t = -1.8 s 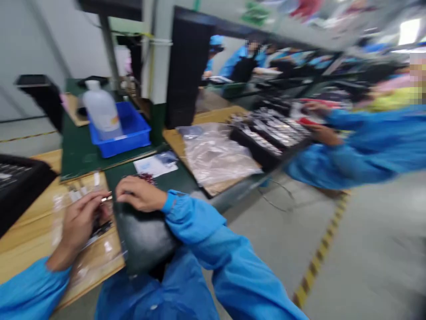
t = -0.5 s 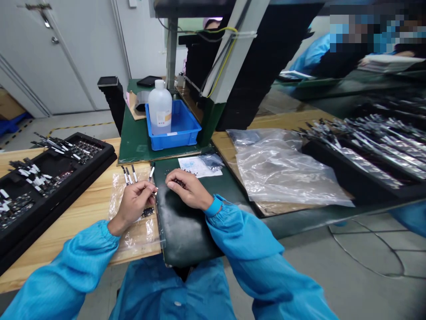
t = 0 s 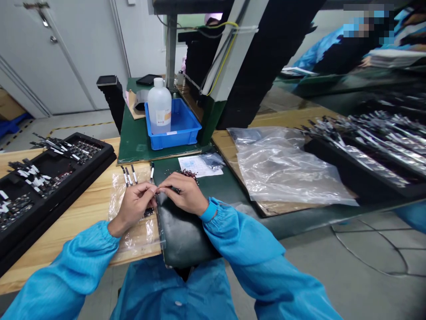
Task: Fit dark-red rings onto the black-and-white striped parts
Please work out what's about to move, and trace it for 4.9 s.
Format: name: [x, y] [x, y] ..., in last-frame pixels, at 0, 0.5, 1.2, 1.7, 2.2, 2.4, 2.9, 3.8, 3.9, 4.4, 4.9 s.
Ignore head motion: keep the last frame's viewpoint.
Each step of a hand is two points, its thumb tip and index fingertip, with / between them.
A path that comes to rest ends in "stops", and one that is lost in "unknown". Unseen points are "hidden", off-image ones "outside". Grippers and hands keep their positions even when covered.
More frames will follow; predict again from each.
black-and-white striped strip part: [152, 178] [149, 175] [149, 176] [149, 177] [150, 177] [150, 177] [150, 177] [148, 169] [145, 181] [154, 186] [157, 187]
left hand: [157, 187]/[159, 195] [158, 187]/[156, 183] [158, 187]/[148, 174] [159, 188]/[150, 170] [159, 189]/[150, 171] [159, 188]/[150, 171] [158, 188]/[149, 169] [159, 189]/[158, 179] [159, 190]/[159, 185] stops
right hand: [160, 189]/[157, 191] [165, 183]/[165, 186] [164, 183]/[165, 187] [163, 184]/[164, 188] [164, 185]/[165, 188] [164, 185]/[165, 189] [163, 185]/[163, 189] [162, 187]/[164, 192] [162, 187]/[163, 190] [163, 187]/[160, 170] [164, 185]/[160, 176]

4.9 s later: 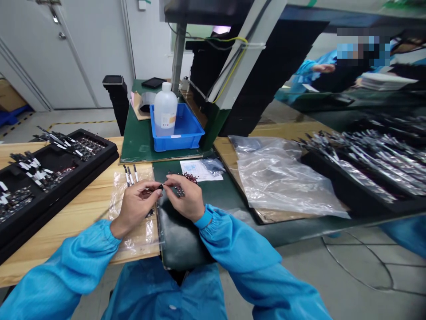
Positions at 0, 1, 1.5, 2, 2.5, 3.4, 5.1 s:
black-and-white striped strip part: [160, 188] [174, 215] [68, 155] [43, 160] [22, 164] hidden hidden
black-and-white striped strip part: [136, 176] [136, 176] [136, 176] [136, 176] [136, 176] [136, 176] [152, 182]
left hand: [162, 192]/[161, 186] [160, 192]/[164, 184] [90, 153]/[85, 151] unknown
right hand: [167, 186]/[164, 177] [168, 185]/[165, 175] [173, 181]/[169, 174] [173, 182]/[168, 182] [173, 182]/[168, 182] [174, 180]/[170, 179] [178, 183]/[179, 182]

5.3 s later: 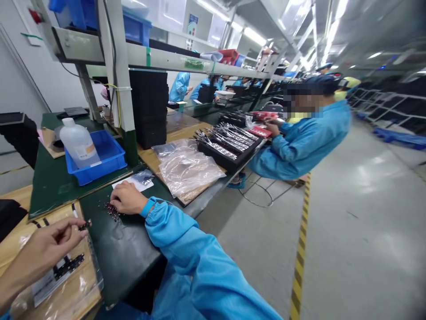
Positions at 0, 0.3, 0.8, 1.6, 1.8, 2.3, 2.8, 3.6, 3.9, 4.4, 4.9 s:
black-and-white striped strip part: [78, 220] [90, 226] [93, 221] [77, 214] [80, 213] [81, 214] [79, 213] [76, 214] [74, 214] [75, 214] [79, 212]
left hand: [87, 229]/[87, 225] [97, 248]/[98, 240] [101, 235]/[84, 250] [83, 218]/[82, 224] [85, 219]/[84, 223] [86, 223]/[90, 224] [85, 219]/[89, 227] [83, 217]/[88, 222] [83, 218]/[87, 221] [84, 221]/[87, 223] [86, 223]/[87, 227]
right hand: [112, 203]/[114, 203] [112, 188]/[112, 190] [110, 186]/[114, 189] [109, 209]/[111, 210] [109, 213]/[111, 213] [92, 217]/[96, 218] [89, 211]/[89, 209] [87, 209]/[93, 212] [88, 217]/[88, 221] [89, 220]/[86, 225] [89, 223]/[86, 227]

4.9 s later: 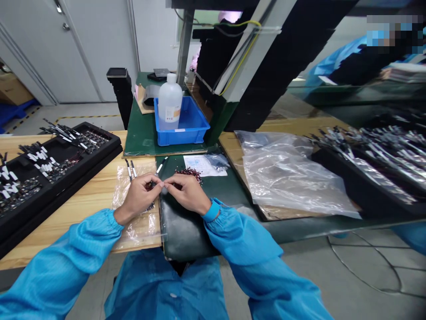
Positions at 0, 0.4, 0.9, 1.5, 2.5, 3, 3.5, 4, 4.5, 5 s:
black-and-white striped strip part: [158, 171] [156, 170] [154, 172] [154, 173] [156, 172] [150, 165] [142, 162] [146, 169] [144, 171] [141, 161]
left hand: [163, 183]/[162, 187] [164, 180]/[162, 181] [163, 179]/[153, 167] [163, 180]/[155, 167] [164, 181]/[158, 166] [164, 182]/[160, 178] [162, 179]/[160, 175] [168, 187]/[167, 178] [167, 188]/[167, 178] [163, 180]/[163, 174]
right hand: [166, 185]/[162, 187] [168, 181]/[167, 184] [167, 182]/[167, 185] [167, 183]/[168, 186] [169, 180]/[169, 184] [169, 180]/[167, 183] [172, 179]/[171, 175] [172, 177]/[173, 171] [173, 178]/[173, 175] [172, 177]/[172, 176]

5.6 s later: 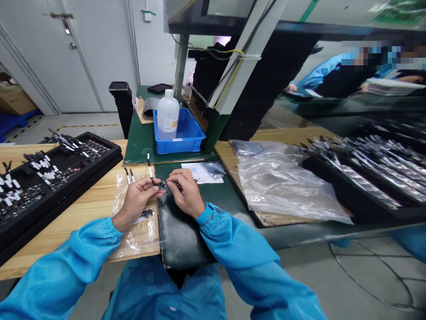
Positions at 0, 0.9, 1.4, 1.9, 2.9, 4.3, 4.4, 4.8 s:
black-and-white striped strip part: [150, 172] [141, 172] [143, 181] [138, 180] [41, 164] hidden hidden hidden
black-and-white striped strip part: [132, 177] [132, 177] [132, 177] [132, 177] [132, 177] [143, 192] [146, 190] [145, 179]
left hand: [160, 186]/[159, 182] [159, 185]/[157, 181] [163, 192]/[163, 185] [162, 192]/[164, 186] [55, 169]/[42, 160] [150, 217]/[151, 216] [149, 216]/[151, 215] [149, 194]/[148, 197]
right hand: [170, 182]/[168, 183] [166, 189]/[164, 185] [168, 186]/[169, 178] [169, 185]/[170, 175] [171, 186]/[168, 187] [180, 168]/[181, 174] [181, 168]/[181, 173] [183, 167]/[183, 171]

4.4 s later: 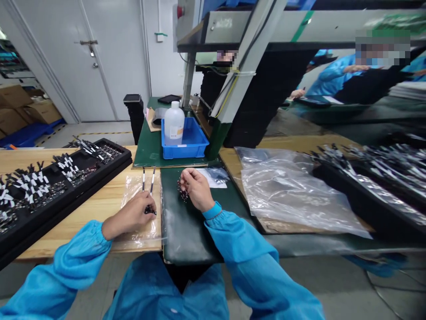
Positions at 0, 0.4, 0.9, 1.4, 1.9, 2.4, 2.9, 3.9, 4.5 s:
black-and-white striped strip part: [151, 188] [150, 177] [160, 175] stops
left hand: [154, 214]/[155, 213] [154, 193]/[153, 195] [162, 185]/[170, 190] [166, 192]/[171, 192] [171, 192]/[172, 193] [168, 191]/[169, 195] [165, 189]/[168, 182] [167, 188]/[163, 174] [167, 189]/[163, 173]
right hand: [184, 170]/[184, 176] [185, 170]/[185, 174] [180, 173]/[180, 178] [175, 179]/[175, 177] [173, 180]/[173, 179] [172, 189]/[168, 185] [173, 188]/[171, 191] stops

